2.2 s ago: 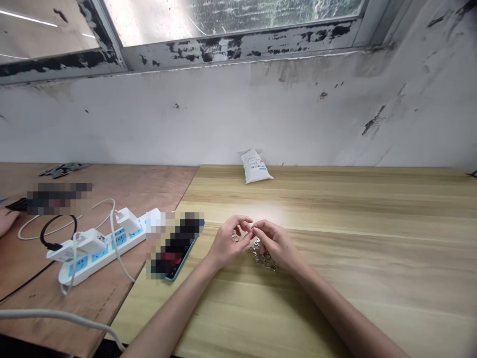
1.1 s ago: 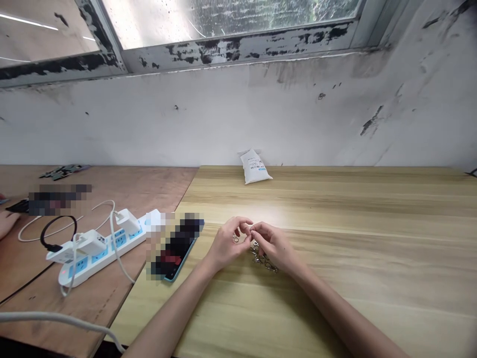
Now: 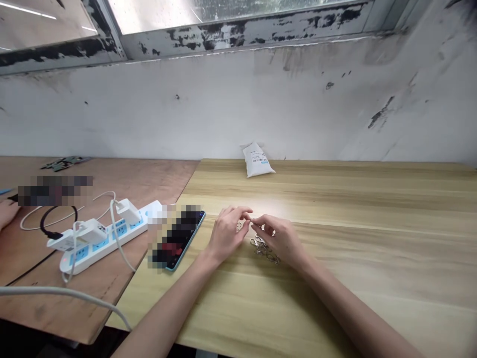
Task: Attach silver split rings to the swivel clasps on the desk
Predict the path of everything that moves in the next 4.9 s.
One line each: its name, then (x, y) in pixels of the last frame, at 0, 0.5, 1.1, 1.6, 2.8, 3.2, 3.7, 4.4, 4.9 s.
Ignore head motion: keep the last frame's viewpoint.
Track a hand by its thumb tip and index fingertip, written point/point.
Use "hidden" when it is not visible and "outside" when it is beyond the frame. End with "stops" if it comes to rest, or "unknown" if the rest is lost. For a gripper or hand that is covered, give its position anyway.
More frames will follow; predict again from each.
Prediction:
silver split ring: (250, 221) (248, 216) (249, 219) (249, 220) (248, 200) (248, 200) (248, 200) (247, 201) (242, 207)
silver swivel clasp: (253, 223) (251, 218) (251, 221) (252, 222) (250, 229) (250, 229) (250, 229) (248, 229) (246, 231)
left hand: (248, 221)/(253, 213) (245, 216)/(250, 212) (247, 218)/(253, 218) (246, 219)/(253, 219) (234, 214)/(230, 218) (230, 212)/(227, 216) (235, 207)/(233, 211) (246, 203)/(246, 205) (243, 208)/(243, 208)
right hand: (254, 225)/(252, 228) (257, 222)/(251, 218) (253, 224)/(246, 226) (255, 223)/(257, 229) (262, 225)/(262, 227) (267, 217)/(266, 223) (253, 232)/(248, 229) (251, 231)/(253, 233) (250, 228)/(253, 234)

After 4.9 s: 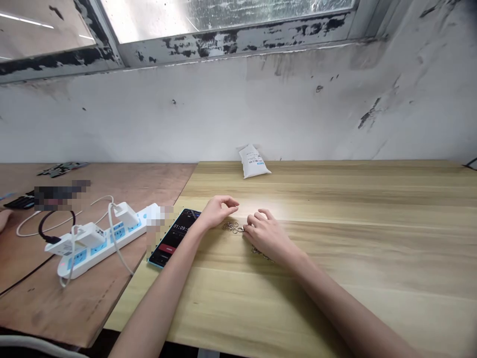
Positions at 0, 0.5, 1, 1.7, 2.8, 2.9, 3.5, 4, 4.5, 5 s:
silver split ring: (238, 207) (242, 209) (246, 209) (249, 211) stops
silver swivel clasp: (242, 230) (248, 223) (252, 211) stops
left hand: (239, 208)/(240, 208) (243, 210)/(240, 209) (246, 210)/(246, 211) stops
right hand: (247, 227)/(249, 233) (253, 223)/(252, 228) (255, 214)/(251, 214) (257, 212)/(254, 215) (259, 211)/(254, 212) (259, 211)/(254, 212) (259, 212)/(254, 213) (260, 213)/(255, 213) (260, 213)/(255, 214) (255, 216)/(251, 217)

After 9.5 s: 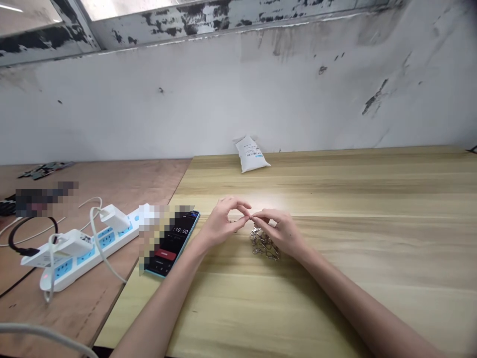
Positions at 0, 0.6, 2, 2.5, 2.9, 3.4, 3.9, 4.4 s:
silver split ring: (250, 217) (250, 218) (255, 221) (255, 217) (252, 215) (252, 211) (256, 212) (257, 210)
silver swivel clasp: (253, 218) (253, 219) (258, 215) (258, 212) (256, 212) (256, 211) (260, 212) (261, 210)
left hand: (247, 217)/(250, 208) (250, 218)/(252, 211) (242, 216)/(251, 208) (243, 217)/(252, 206) (245, 219)/(257, 208) (247, 216)/(258, 209) (250, 215)/(260, 212) (249, 215)/(257, 214)
right hand: (254, 218)/(248, 221) (253, 220)/(247, 223) (257, 215)/(255, 216) (259, 212)/(256, 209) (260, 212)/(258, 213) (261, 214)/(257, 213) (265, 212)/(260, 210) (267, 211)/(261, 210)

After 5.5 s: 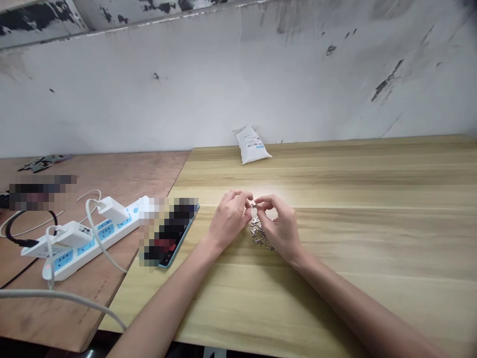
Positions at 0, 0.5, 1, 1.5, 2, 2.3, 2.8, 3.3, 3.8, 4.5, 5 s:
left hand: (246, 207)/(253, 202) (248, 210)/(252, 209) (244, 211)/(245, 212) (245, 202)/(244, 204) (251, 206)/(250, 209) (250, 210)/(252, 210) (253, 213)/(252, 219) (251, 211)/(249, 215) (248, 205)/(248, 209) (252, 210)/(252, 211) (250, 212)/(252, 212)
right hand: (261, 208)/(254, 205) (257, 210)/(254, 212) (258, 211)/(248, 213) (256, 210)/(250, 211) (256, 207)/(253, 208) (256, 210)/(253, 211) (257, 210)/(256, 211) (255, 211)/(253, 212) stops

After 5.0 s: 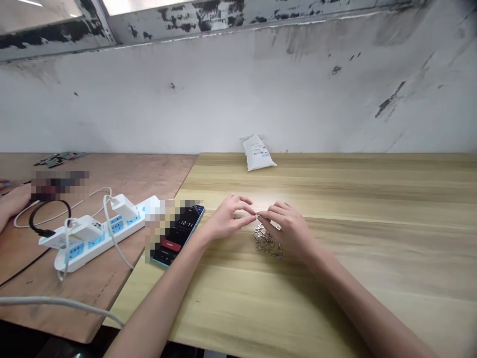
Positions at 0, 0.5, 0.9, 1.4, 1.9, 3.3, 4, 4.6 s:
silver split ring: (256, 214) (260, 213) (260, 203) stops
silver swivel clasp: (259, 215) (263, 210) (259, 199) stops
silver split ring: hidden (239, 220) (237, 220) (243, 210) (249, 209) (256, 211) stops
silver swivel clasp: hidden (260, 228) (257, 228) (255, 220) (256, 213) (260, 210) stops
left hand: (256, 218)/(257, 218) (240, 216)/(238, 215) (239, 218)/(238, 222) (242, 210)/(244, 212) (249, 209)/(250, 211) (256, 215)/(259, 209) (253, 213)/(253, 216) (255, 212)/(255, 214)
right hand: (261, 217)/(257, 219) (269, 215)/(262, 209) (260, 226)/(259, 227) (260, 220)/(260, 225) (261, 214)/(259, 219) (263, 211)/(261, 215) stops

